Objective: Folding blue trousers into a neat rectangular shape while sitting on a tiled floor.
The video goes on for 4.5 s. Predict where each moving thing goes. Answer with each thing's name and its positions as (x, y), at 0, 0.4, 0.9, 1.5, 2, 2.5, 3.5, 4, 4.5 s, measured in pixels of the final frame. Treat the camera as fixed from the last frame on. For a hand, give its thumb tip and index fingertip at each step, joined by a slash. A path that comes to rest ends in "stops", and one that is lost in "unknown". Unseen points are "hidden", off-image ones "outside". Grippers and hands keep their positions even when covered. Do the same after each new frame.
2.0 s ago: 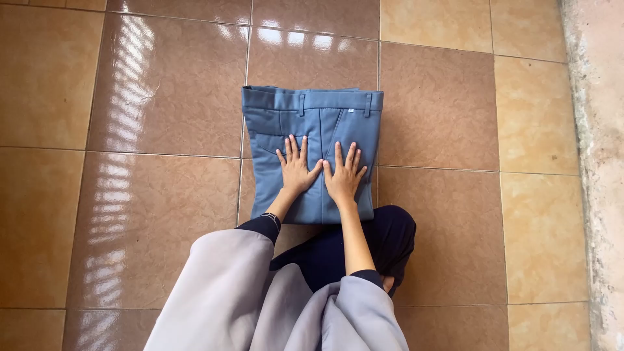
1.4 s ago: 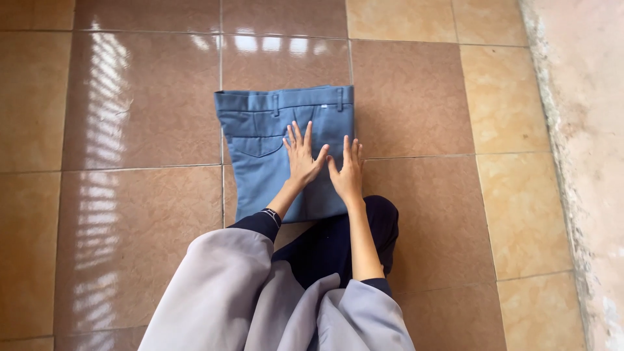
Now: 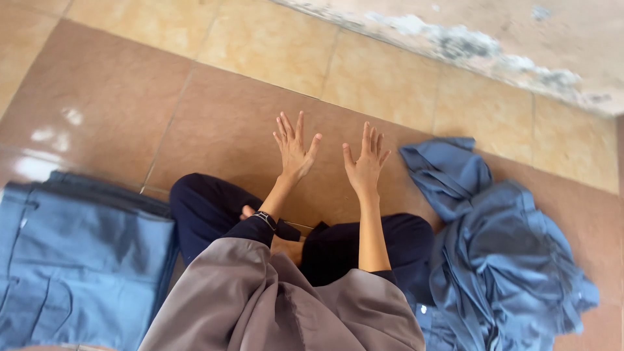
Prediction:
blue trousers: (507, 237) (507, 237) (507, 237) (493, 216) (493, 214) (493, 221) (456, 212) (437, 184) (363, 119)
left hand: (320, 137)/(302, 113) (406, 163)/(397, 139) (457, 211)/(454, 187) (449, 225)/(436, 216) (449, 224)/(434, 216) (452, 202)/(448, 216) (427, 211)/(430, 212) (404, 186)/(407, 188) (335, 135)/(341, 135)
right hand: (345, 146)/(367, 123) (423, 183)/(451, 174) (452, 218)/(482, 220) (440, 253)/(437, 252) (435, 247)/(436, 250) (428, 253)/(422, 248) (445, 237)/(435, 232) (429, 216)/(430, 211) (372, 156)/(385, 143)

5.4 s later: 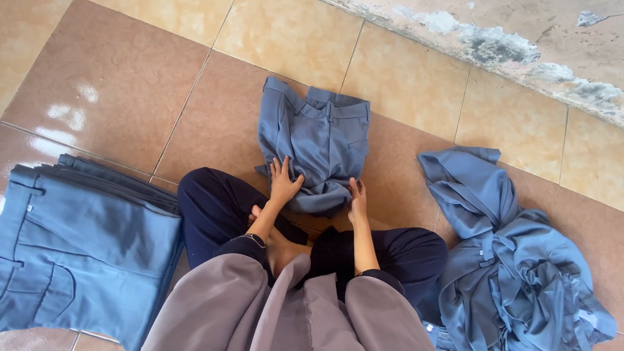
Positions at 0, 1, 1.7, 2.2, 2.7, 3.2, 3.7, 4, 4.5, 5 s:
blue trousers: (314, 151) (356, 166) (338, 165) (333, 169) (331, 170) (330, 173) (332, 178) (337, 174) (335, 178) (328, 179)
left hand: (304, 176)/(287, 156) (271, 155)/(297, 152) (290, 163)/(278, 161) (302, 171)/(286, 151) (293, 137)/(285, 147) (302, 171)/(290, 161) (305, 163)/(298, 170) (279, 156)/(272, 144) (298, 163)/(295, 160) (308, 169)/(297, 121)
right hand: (351, 176)/(359, 177) (319, 171)/(322, 164) (325, 179)/(323, 173) (329, 185)/(361, 168) (325, 207)/(321, 181) (321, 182)/(345, 169) (351, 161)/(360, 157) (400, 146)/(390, 163) (371, 144)/(364, 167) (324, 176)/(317, 178)

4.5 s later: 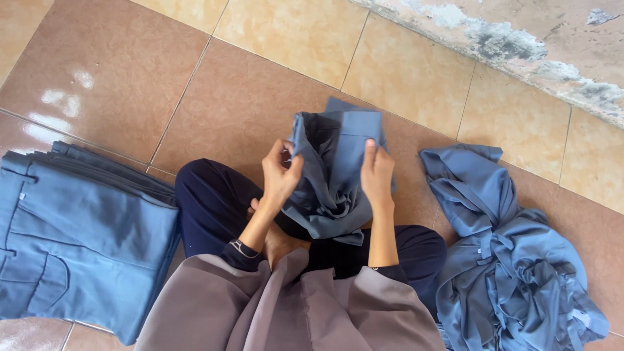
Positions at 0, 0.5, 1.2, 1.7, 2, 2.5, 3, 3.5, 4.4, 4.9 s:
blue trousers: (336, 174) (330, 174) (318, 166) (307, 161) (307, 161) (308, 157) (308, 158) (307, 155) (310, 124) (311, 123)
left hand: (299, 157)/(296, 154) (309, 163)/(300, 114) (299, 137)/(295, 117) (248, 106)/(237, 91) (254, 106)/(244, 95) (254, 128)/(247, 114) (253, 139)/(247, 129) (249, 144)/(241, 135) (234, 120)/(216, 111) (227, 120)/(202, 110)
right hand: (373, 140)/(366, 163) (326, 170)/(319, 173) (329, 166)/(330, 147) (354, 168)/(342, 163) (344, 206)/(345, 194) (322, 189)/(320, 187) (316, 183)/(322, 153) (338, 156)/(328, 161) (329, 175)/(332, 166) (307, 174)/(315, 168)

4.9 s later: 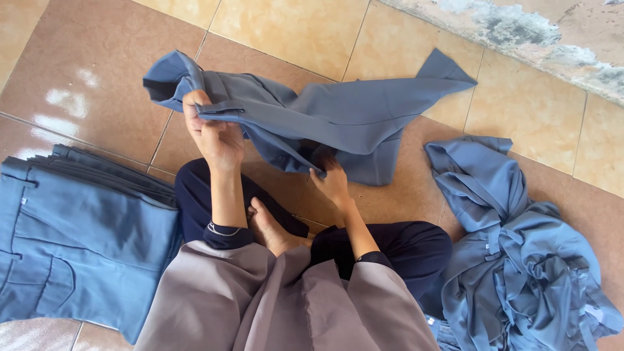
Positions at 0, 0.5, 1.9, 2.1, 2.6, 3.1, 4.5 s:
blue trousers: (310, 119) (309, 122) (335, 141) (338, 143) (336, 145) (311, 110) (311, 108)
left hand: (224, 118)/(200, 108) (211, 115)/(187, 109) (327, 161)/(336, 144) (329, 159)/(335, 139) (314, 157)/(312, 147) (290, 93)/(295, 95) (291, 80)/(293, 71)
right hand: (309, 170)/(317, 164) (348, 170)/(363, 143) (383, 166)/(383, 160) (382, 168)/(382, 162) (387, 166)/(385, 162) (359, 181)/(366, 178) (366, 192)/(376, 177)

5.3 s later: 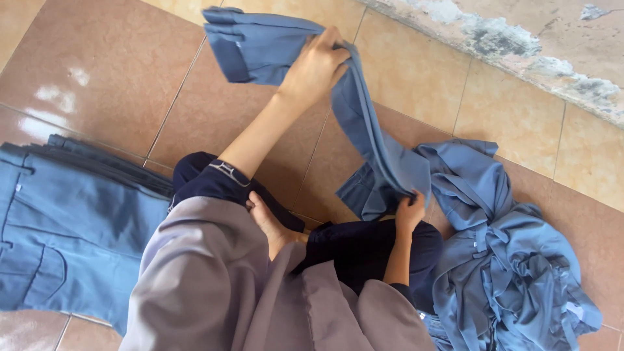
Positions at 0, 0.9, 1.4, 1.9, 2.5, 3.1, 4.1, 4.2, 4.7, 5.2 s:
blue trousers: (351, 102) (360, 102) (344, 90) (338, 92) (382, 63) (299, 98) (289, 108) (290, 107) stops
left hand: (342, 64)/(344, 62) (323, 56)/(326, 29) unknown
right hand: (408, 198)/(413, 191) (486, 185)/(487, 177) (423, 165)/(428, 163) (405, 180)/(405, 175) (513, 161)/(522, 151) (377, 183)/(378, 175) (375, 181)/(376, 172) (381, 179)/(381, 176) (406, 185)/(409, 184) (374, 182)/(377, 176)

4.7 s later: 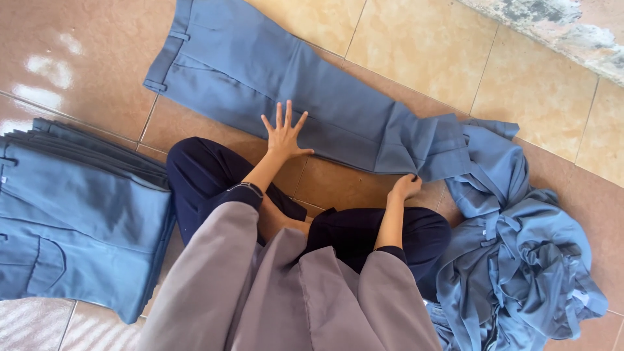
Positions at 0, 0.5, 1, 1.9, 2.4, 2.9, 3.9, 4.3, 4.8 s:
blue trousers: (297, 93) (294, 91) (273, 83) (267, 87) (258, 87) (256, 90) (259, 88) (261, 90) (269, 92)
left hand: (311, 153)/(304, 115) (297, 146)/(292, 108) (250, 108)/(222, 86) (297, 142)/(279, 105) (264, 133)/(238, 93) (265, 139)/(245, 97) (266, 145)/(259, 108) (265, 145)/(258, 108) (273, 147)/(263, 114)
right hand: (412, 175)/(416, 173) (379, 171)/(382, 164) (349, 169)/(356, 159) (373, 169)/(396, 160) (398, 175)/(408, 182) (360, 157)/(365, 151) (386, 172)/(390, 172) (395, 170)/(402, 159) (449, 185)/(456, 168)

